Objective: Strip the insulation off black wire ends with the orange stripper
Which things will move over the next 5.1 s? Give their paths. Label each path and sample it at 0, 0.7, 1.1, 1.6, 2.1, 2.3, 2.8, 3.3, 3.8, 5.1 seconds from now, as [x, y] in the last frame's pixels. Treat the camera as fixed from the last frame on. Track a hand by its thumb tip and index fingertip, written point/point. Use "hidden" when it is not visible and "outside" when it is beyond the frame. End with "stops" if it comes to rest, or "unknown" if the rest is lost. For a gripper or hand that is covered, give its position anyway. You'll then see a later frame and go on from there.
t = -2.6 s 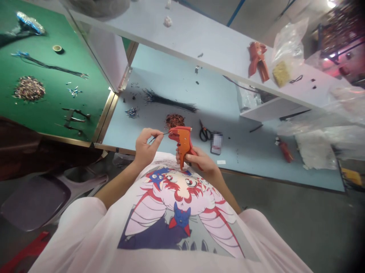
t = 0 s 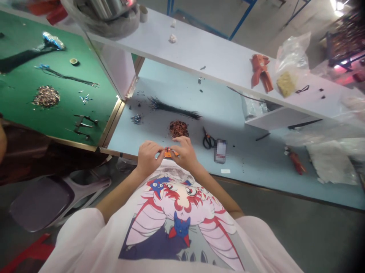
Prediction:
orange wire stripper: [169, 154] [169, 154] [169, 154] [169, 154] [169, 154] [169, 154] [170, 153] [179, 143] [184, 149] [187, 151]
short black wire: [164, 149] [133, 139] [147, 146] [165, 147] [166, 152] [167, 152] [162, 144] [159, 138] [164, 142] [169, 143]
left hand: [164, 150]/[163, 154] [135, 140]/[134, 142] [147, 146]/[147, 148] [165, 148]/[164, 150] [167, 155]/[167, 155] [168, 153]/[167, 156] [164, 147]/[161, 149] [160, 143]/[158, 142] [164, 144]/[163, 143] [167, 145]/[167, 145]
right hand: [172, 150]/[169, 151] [182, 140]/[182, 142] [168, 145]/[165, 144] [168, 145]/[168, 147] [170, 151]/[172, 153] [169, 150]/[169, 153] [175, 159]/[176, 151] [181, 152]/[179, 149] [187, 163]/[178, 160] [187, 170]/[178, 166]

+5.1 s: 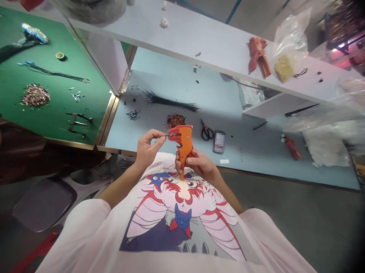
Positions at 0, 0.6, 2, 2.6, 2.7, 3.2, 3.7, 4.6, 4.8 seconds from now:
orange wire stripper: [185, 143] [185, 142] [186, 143] [185, 143] [185, 143] [185, 142] [183, 139] [195, 135] [193, 137]
short black wire: [167, 136] [165, 136] [176, 141] [177, 142] [177, 142] [176, 140] [162, 138] [178, 149] [177, 148]
left hand: [164, 137]/[165, 138] [163, 137]/[165, 138] [175, 145]/[179, 144] [176, 145]/[180, 145] [176, 145]/[180, 146] [176, 144]/[179, 144] [165, 140]/[164, 140] [177, 150]/[178, 152] [175, 149]/[175, 151]
right hand: [187, 161]/[177, 158] [185, 160]/[177, 157] [189, 159]/[180, 157] [187, 157]/[181, 159] [188, 157]/[181, 159] [184, 153]/[182, 158] [180, 139]/[179, 142] [180, 148]/[182, 146] [179, 147]/[183, 146]

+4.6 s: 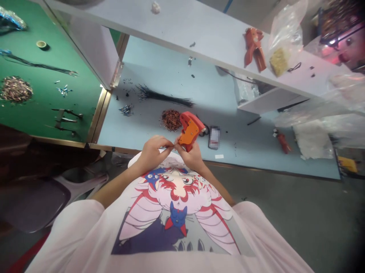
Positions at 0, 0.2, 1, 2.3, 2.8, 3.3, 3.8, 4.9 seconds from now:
orange wire stripper: [190, 131] [187, 133] [188, 128] [179, 141] [178, 140] [183, 127] [190, 120] [172, 141]
short black wire: [173, 146] [171, 145] [162, 134] [161, 134] [159, 134] [158, 135] [147, 132] [161, 132]
left hand: [172, 146]/[173, 148] [170, 146]/[170, 147] [161, 137]/[162, 137] [161, 136]/[162, 137] [158, 135]/[159, 135] [154, 137]/[155, 138] [149, 134]/[149, 135] [159, 134]/[160, 133]
right hand: [174, 145]/[177, 143] [174, 144]/[178, 142] [179, 146]/[179, 141] [177, 157]/[178, 158] [180, 156]/[177, 155] [173, 142]/[175, 137] [176, 133]/[179, 131] [182, 158]/[174, 154]

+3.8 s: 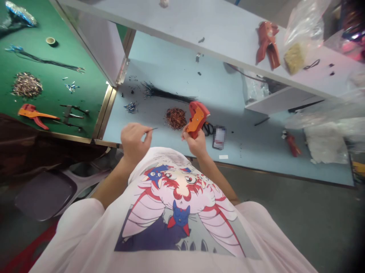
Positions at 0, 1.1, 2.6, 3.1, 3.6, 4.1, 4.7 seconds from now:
orange wire stripper: [197, 119] [180, 140] [181, 130] [170, 142] stops
short black wire: [152, 130] [165, 130] [157, 129] [162, 133] [167, 135] [162, 129] [167, 138]
left hand: [153, 132]/[154, 133] [164, 132]/[165, 131] [157, 130]/[158, 131] [160, 134]/[162, 134] [160, 134]/[161, 135] [162, 131]/[160, 132] [166, 140]/[167, 142]
right hand: [181, 132]/[184, 130] [186, 157]/[178, 152] [179, 142]/[181, 138] [175, 138]/[175, 133] [184, 133]/[182, 136] [180, 129]/[178, 122] [184, 126]/[182, 129]

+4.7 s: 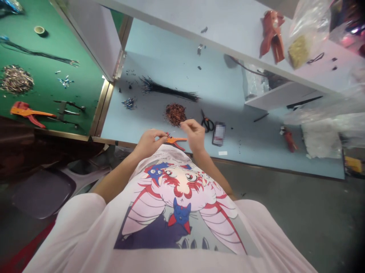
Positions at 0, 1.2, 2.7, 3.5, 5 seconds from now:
orange wire stripper: [173, 140] [179, 128] [181, 133] [177, 129] [190, 134]
short black wire: [167, 136] [162, 127] [171, 133] [169, 128] [150, 130]
left hand: [167, 138]/[167, 140] [160, 129]/[160, 128] [172, 136]/[175, 135] [171, 130]/[172, 131] [153, 127]/[151, 127]
right hand: [184, 123]/[182, 126] [185, 138]/[174, 135] [184, 137]/[175, 149] [181, 132]/[175, 139] [187, 134]/[185, 138]

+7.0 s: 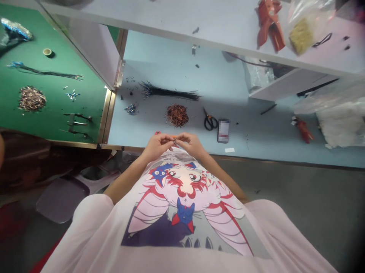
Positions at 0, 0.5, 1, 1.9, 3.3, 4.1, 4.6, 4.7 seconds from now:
orange wire stripper: [171, 142] [171, 142] [163, 139] [184, 130] [179, 138] [184, 135] stops
short black wire: [173, 140] [170, 140] [155, 127] [163, 129] [164, 133] stops
left hand: [175, 143]/[174, 142] [170, 144]/[171, 145] [157, 131]/[155, 130] [161, 132]/[162, 131] [161, 135]/[163, 136] [163, 133]/[163, 133] stops
right hand: [175, 141]/[175, 142] [171, 140]/[174, 144] [170, 146]/[169, 137] [188, 145]/[180, 142] [183, 149]/[183, 154] [189, 149]/[183, 151] stops

